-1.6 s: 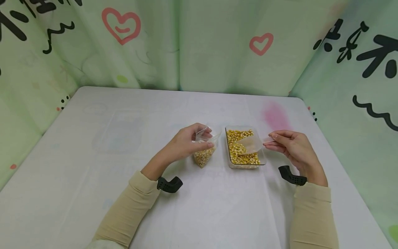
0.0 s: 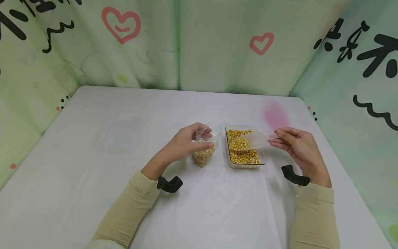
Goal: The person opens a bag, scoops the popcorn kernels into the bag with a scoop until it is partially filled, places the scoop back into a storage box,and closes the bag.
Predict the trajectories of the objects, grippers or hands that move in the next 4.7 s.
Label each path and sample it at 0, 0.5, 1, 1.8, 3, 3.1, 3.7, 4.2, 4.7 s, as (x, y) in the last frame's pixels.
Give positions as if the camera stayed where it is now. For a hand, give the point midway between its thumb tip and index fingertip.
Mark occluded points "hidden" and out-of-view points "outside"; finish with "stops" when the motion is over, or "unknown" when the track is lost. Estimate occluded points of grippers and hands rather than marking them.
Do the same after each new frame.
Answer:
translucent plastic scoop: (255, 140) (256, 140) (256, 135) (253, 127) (243, 127) (243, 127) (254, 124) (264, 129) (269, 138)
right hand: (279, 132) (281, 131) (286, 128) (287, 119) (276, 117) (276, 117) (289, 116) (294, 120) (293, 124)

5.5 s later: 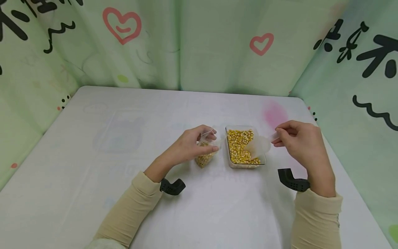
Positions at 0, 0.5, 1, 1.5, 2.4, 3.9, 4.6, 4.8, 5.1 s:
translucent plastic scoop: (261, 146) (258, 147) (255, 148) (253, 149) (253, 147) (254, 145) (255, 142) (256, 140) (256, 137)
right hand: (280, 131) (279, 132) (275, 135) (272, 138) (273, 137) (276, 135) (278, 133) (279, 132) (281, 129)

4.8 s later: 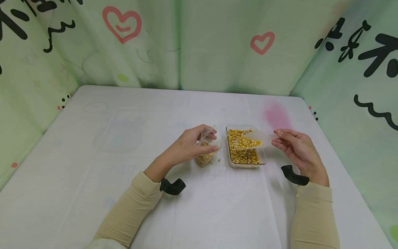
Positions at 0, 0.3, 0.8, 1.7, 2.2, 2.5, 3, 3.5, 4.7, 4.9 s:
translucent plastic scoop: (256, 140) (256, 136) (254, 130) (243, 128) (242, 129) (242, 129) (250, 125) (260, 128) (249, 151) (249, 151)
left hand: (222, 141) (222, 141) (223, 141) (223, 142) (223, 142) (223, 141) (221, 139) (218, 136) (213, 132) (213, 132)
right hand: (280, 131) (282, 129) (283, 123) (276, 117) (276, 117) (276, 117) (286, 116) (292, 118) (268, 134) (259, 134)

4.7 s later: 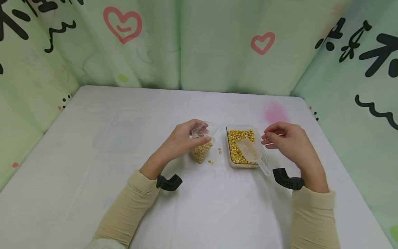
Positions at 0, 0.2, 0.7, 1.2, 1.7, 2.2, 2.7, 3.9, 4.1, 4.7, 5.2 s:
small clear plastic bag of kernels: (201, 145) (202, 145) (197, 141) stops
left hand: (213, 132) (213, 132) (208, 129) stops
right hand: (269, 134) (259, 134) (227, 143) (218, 152) (215, 156) (217, 158) (210, 161) (214, 164) stops

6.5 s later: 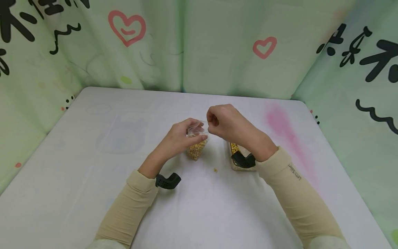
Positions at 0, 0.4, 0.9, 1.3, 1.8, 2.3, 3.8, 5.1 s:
right hand: (217, 125) (212, 125) (214, 126) (220, 132) (221, 153) (220, 164) (216, 169) (217, 170)

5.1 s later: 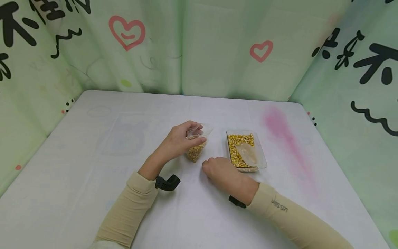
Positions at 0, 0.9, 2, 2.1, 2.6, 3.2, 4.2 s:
right hand: (215, 171) (220, 158) (211, 127) (211, 127) (212, 129) (212, 136) (208, 142)

